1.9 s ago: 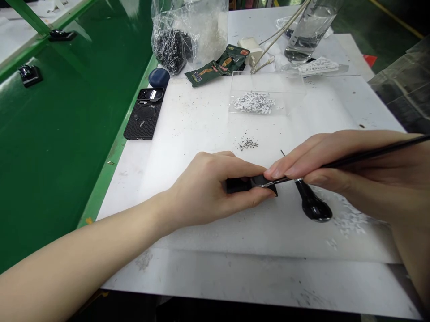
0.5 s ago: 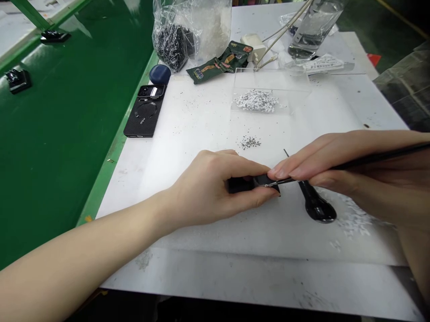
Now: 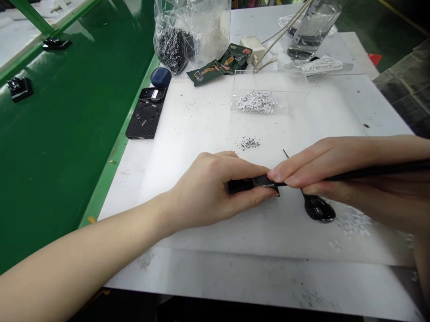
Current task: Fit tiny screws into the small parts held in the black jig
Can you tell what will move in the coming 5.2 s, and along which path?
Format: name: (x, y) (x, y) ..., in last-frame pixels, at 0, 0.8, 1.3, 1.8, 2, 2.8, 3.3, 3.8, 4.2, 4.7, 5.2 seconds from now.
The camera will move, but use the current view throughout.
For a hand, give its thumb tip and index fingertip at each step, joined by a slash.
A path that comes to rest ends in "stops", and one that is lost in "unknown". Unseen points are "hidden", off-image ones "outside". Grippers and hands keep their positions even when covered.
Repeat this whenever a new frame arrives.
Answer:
black tweezers: (356, 174) (327, 135) (323, 143) (341, 141) (341, 151) (347, 151) (352, 147) (348, 151) (345, 154) stops
left hand: (274, 194)/(280, 186) (267, 193)/(284, 187) (269, 191)/(284, 186) (272, 193)/(280, 188) (275, 192)/(272, 200) (275, 194)/(270, 193) (274, 193)/(272, 190) (275, 194)/(277, 191) (276, 193)/(275, 196) (276, 193)/(277, 193) (274, 193)/(272, 195)
right hand: (300, 188)/(293, 190) (271, 147)/(265, 142) (271, 149)/(265, 145) (306, 157)/(302, 161) (297, 174)/(293, 172) (301, 174)/(294, 172) (308, 170)/(299, 170) (301, 170)/(294, 171) (303, 173)/(297, 171) (304, 175)/(298, 173) (300, 170)/(294, 169)

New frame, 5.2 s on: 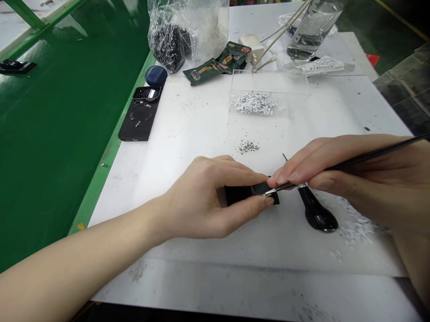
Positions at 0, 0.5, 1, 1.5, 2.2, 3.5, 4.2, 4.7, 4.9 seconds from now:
black tweezers: (348, 164) (347, 165) (347, 163) (348, 161) (345, 164) (340, 163) stops

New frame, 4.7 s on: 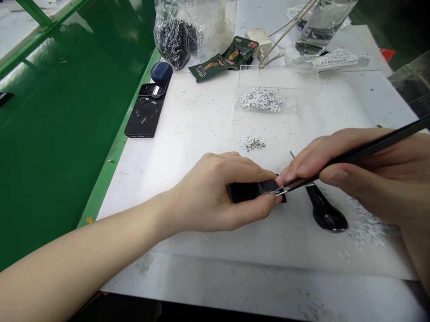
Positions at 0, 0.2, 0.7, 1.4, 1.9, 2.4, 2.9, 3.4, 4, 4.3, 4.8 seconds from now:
black tweezers: (355, 156) (354, 157) (352, 156) (352, 157) (354, 163) (355, 173) (356, 180) (354, 165) (353, 165) (355, 168) (368, 166)
left hand: (279, 201)/(277, 205) (280, 201)/(279, 201) (280, 202)/(276, 199) (280, 202)/(276, 201) (282, 200)/(271, 207) (283, 201)/(270, 209) (281, 201)/(271, 208) (282, 201)/(274, 207) (282, 201)/(276, 207) (282, 201)/(274, 207) (281, 202)/(280, 199)
right hand: (312, 175)/(303, 176) (311, 175)/(303, 175) (312, 174)/(303, 175) (311, 173)/(303, 175) (313, 178)/(305, 178) (318, 185)/(308, 184) (323, 191)/(308, 187) (309, 180)/(306, 178) (316, 179)/(310, 177) (312, 183)/(306, 182) (311, 181)/(307, 184)

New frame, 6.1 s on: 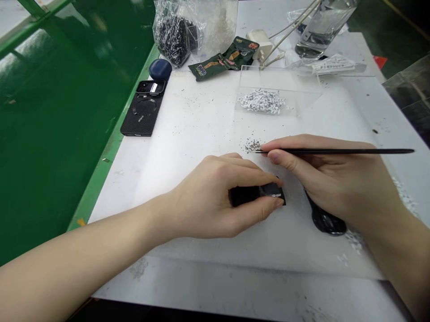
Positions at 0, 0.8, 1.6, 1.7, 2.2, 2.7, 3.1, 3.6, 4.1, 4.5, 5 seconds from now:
black tweezers: (335, 151) (333, 153) (331, 156) (332, 155) (385, 158) (373, 180) (369, 180) (368, 178) (367, 178) (366, 178) (364, 177)
left hand: (281, 202)/(285, 199) (282, 204)/(286, 201) (280, 202)/(283, 198) (282, 204)/(285, 199) (278, 203)/(289, 190) (282, 205)/(280, 201) (281, 205)/(281, 202) (284, 206)/(282, 203) (284, 205)/(284, 207) stops
right hand: (274, 156)/(266, 151) (274, 156)/(266, 152) (274, 160)/(268, 154) (273, 159)/(267, 154) (342, 168)/(324, 170) (319, 195)/(307, 192) (320, 195)/(310, 192) stops

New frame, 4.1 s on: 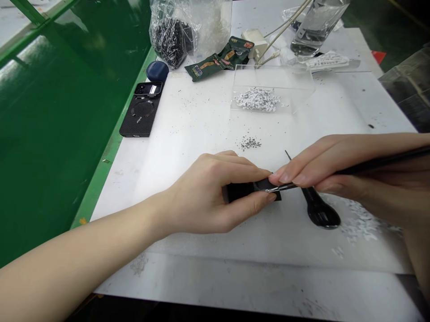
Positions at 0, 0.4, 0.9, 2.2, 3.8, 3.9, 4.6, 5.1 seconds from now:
black tweezers: (352, 170) (351, 170) (350, 169) (349, 169) (355, 200) (355, 201) (347, 199) (364, 199)
awl with black bulb handle: (318, 207) (318, 207) (318, 207) (318, 207) (336, 180) (337, 166) (288, 182) (315, 206)
left hand: (276, 199)/(277, 201) (275, 200)/(276, 200) (275, 200)/(277, 201) (275, 201)/(274, 198) (274, 200)/(283, 193) (274, 200)/(282, 198) (271, 200)/(275, 203) (269, 201)/(276, 204)
right hand: (307, 187)/(299, 183) (310, 187)/(302, 184) (309, 186)/(300, 183) (305, 183)/(298, 182) (328, 140)/(317, 137) (374, 110)/(357, 113) (312, 139)/(315, 138) (295, 178)/(283, 173)

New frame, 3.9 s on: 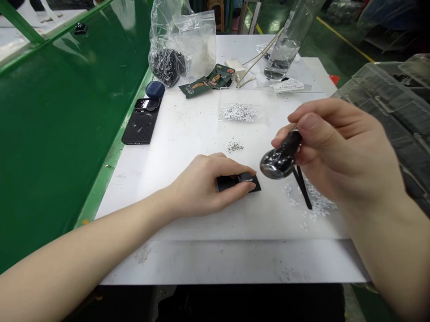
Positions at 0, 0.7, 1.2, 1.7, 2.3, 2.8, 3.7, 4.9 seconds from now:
black tweezers: (300, 179) (296, 179) (311, 181) stops
awl with black bulb handle: (284, 156) (258, 170) (281, 189) stops
small dark block part: (246, 178) (245, 177) (245, 176) (262, 182) (262, 182) (244, 174) (248, 172) (243, 174)
left hand: (251, 186)/(258, 185) (250, 186)/(254, 190) (248, 186)/(252, 187) (255, 169)/(289, 165) (248, 116)/(255, 116) (239, 183)/(247, 167) (246, 184)/(249, 174) (246, 182)/(250, 178)
right hand: (295, 122)/(291, 123) (270, 140)/(272, 139) (267, 170)/(261, 169) (303, 143)/(297, 145) (303, 159)/(296, 157) (307, 146)/(302, 142) (261, 174)/(262, 167) (256, 176)/(242, 174)

